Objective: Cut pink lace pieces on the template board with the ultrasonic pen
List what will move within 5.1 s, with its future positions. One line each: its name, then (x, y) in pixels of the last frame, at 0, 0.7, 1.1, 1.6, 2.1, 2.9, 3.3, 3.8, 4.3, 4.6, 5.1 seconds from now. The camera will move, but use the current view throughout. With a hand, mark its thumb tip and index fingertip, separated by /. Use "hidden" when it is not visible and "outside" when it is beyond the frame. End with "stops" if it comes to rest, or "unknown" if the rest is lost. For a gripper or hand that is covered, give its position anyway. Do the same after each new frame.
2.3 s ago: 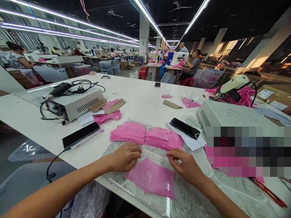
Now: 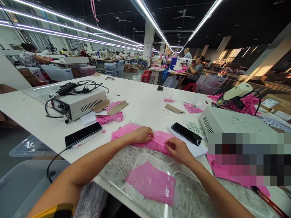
pink lace piece: (159, 140) (157, 139) (165, 137) (195, 147) (229, 215) (234, 215) outside (219, 215) stops
left hand: (155, 141)/(155, 137) (156, 136)/(155, 136) (156, 142)/(155, 139) (186, 156)/(180, 151) (193, 210)/(189, 209) (200, 206)/(202, 215) (184, 198)/(194, 210) (221, 170)/(219, 170) (223, 166)/(221, 159) (224, 161)/(221, 155) (220, 153)/(215, 149)
right hand: (167, 146)/(165, 146) (156, 137)/(157, 138) (169, 130)/(170, 133) (206, 141)/(204, 145) outside outside outside (247, 183)/(236, 176) (258, 190)/(246, 177) (243, 177)/(245, 175) (243, 179)/(234, 169)

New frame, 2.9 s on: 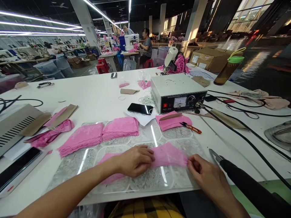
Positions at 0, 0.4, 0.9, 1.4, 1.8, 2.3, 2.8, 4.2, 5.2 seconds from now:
pink lace piece: (168, 156) (166, 161) (162, 161) stops
left hand: (148, 165)/(151, 170) (138, 167)/(147, 170) (165, 128)/(165, 128) (168, 123)/(167, 119) (167, 120)/(166, 116) (164, 115)/(162, 114) unknown
right hand: (191, 161)/(193, 167) (192, 162)/(193, 165) (180, 127)/(175, 126) (188, 127)/(182, 122) (180, 124)/(182, 122) (178, 126)/(173, 122) (165, 126)/(163, 128) (165, 125)/(165, 127) (167, 123)/(168, 120)

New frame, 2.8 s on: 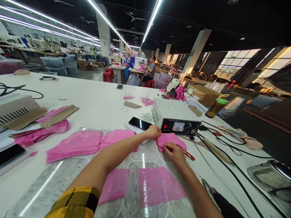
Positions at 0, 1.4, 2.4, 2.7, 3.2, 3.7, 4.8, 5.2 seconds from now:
pink mesh fabric piece: (169, 141) (171, 142) (168, 139) (170, 137) (163, 135) (164, 146) (161, 184) (157, 176)
pink mesh fabric piece: hidden hidden hidden hidden (163, 135) (164, 146) (161, 184) (172, 199)
right hand: (164, 147)/(162, 148) (164, 146)/(163, 148) (166, 143)/(167, 141) (166, 141)/(168, 139) (166, 139)/(169, 136) (175, 151)/(171, 149) (189, 194)/(180, 190) (188, 191)/(184, 189)

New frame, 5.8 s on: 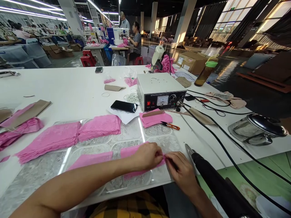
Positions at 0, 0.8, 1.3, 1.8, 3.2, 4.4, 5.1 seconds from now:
pink mesh fabric piece: (134, 154) (135, 153) (136, 154) (133, 155) (135, 157) (138, 153) (97, 167)
pink mesh fabric piece: (136, 171) (139, 173) hidden hidden (138, 170) (145, 164) (124, 169)
left hand: (160, 157)/(161, 160) (161, 159)/(164, 159) (166, 164)/(166, 160) (163, 158)/(163, 159) (158, 155)/(161, 161) (139, 140)/(138, 144) (74, 169)/(79, 171)

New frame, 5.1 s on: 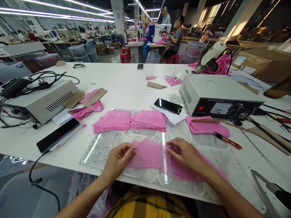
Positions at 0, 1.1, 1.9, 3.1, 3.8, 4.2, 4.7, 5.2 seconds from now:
pink mesh fabric piece: (149, 153) (144, 157) (144, 151) (144, 152) (137, 144) stops
pink mesh fabric piece: (193, 170) (193, 170) (193, 170) (193, 170) (191, 161) (200, 162) (199, 163) (195, 163)
left hand: (135, 148)/(135, 151) (129, 146)/(130, 143) (130, 140)/(131, 143) (123, 153)/(127, 154) (165, 165)/(168, 167) (176, 165)/(176, 170) (177, 171)/(178, 168) (178, 167)/(180, 167)
right hand: (170, 149)/(168, 149) (161, 149)/(161, 152) (162, 141)/(162, 145) (164, 162)/(162, 169) (215, 163)/(211, 164) (223, 164)/(218, 164) (203, 151)/(201, 153) (201, 151)/(201, 154)

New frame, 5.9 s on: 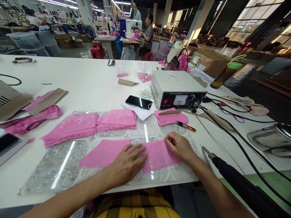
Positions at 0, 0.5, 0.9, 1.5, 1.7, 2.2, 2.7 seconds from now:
pink mesh fabric piece: (159, 155) (164, 153) (169, 150) (169, 149) (170, 149) (166, 148) (167, 148)
black ultrasonic cutting pen: (243, 185) (243, 185) (243, 185) (259, 191) (269, 195) (264, 183) (261, 175)
left hand: (144, 163)/(148, 157) (151, 162)/(155, 157) (170, 164)/(177, 158) (172, 164)/(182, 158) (171, 165)/(179, 160) stops
right hand: (167, 139)/(167, 143) (184, 142)/(181, 143) (196, 163)/(187, 158) unknown

